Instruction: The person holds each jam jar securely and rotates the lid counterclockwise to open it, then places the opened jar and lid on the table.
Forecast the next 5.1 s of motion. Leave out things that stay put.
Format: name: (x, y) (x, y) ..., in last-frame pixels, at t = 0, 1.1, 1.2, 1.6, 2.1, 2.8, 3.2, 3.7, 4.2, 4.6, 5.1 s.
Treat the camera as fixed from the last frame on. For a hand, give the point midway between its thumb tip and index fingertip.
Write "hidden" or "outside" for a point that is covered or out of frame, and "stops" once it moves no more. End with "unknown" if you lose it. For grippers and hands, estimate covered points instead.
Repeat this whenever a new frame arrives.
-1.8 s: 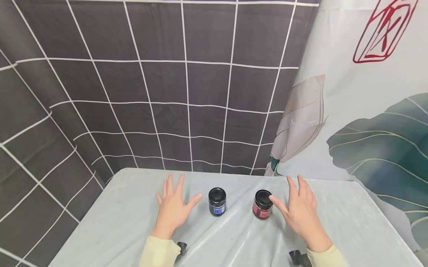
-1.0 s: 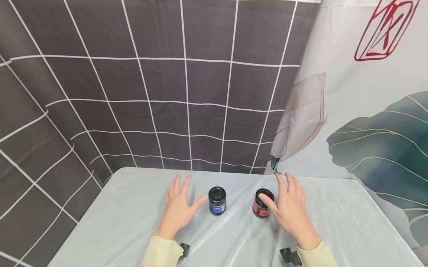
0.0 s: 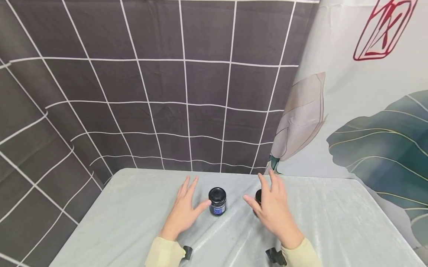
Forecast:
right hand: (255, 186) (240, 189) (240, 189) (236, 190) (231, 190) (227, 190) (224, 189) (221, 190) stops

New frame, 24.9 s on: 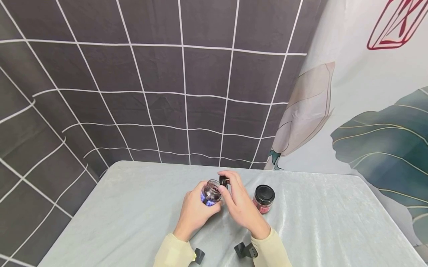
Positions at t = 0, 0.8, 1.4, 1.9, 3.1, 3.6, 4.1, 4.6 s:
glass jam jar with blue label: (211, 194) (208, 192) (207, 189) (206, 187) (203, 184) (201, 183) stops
left hand: (221, 195) (217, 192) (215, 190) (213, 187) (207, 182) (205, 181) stops

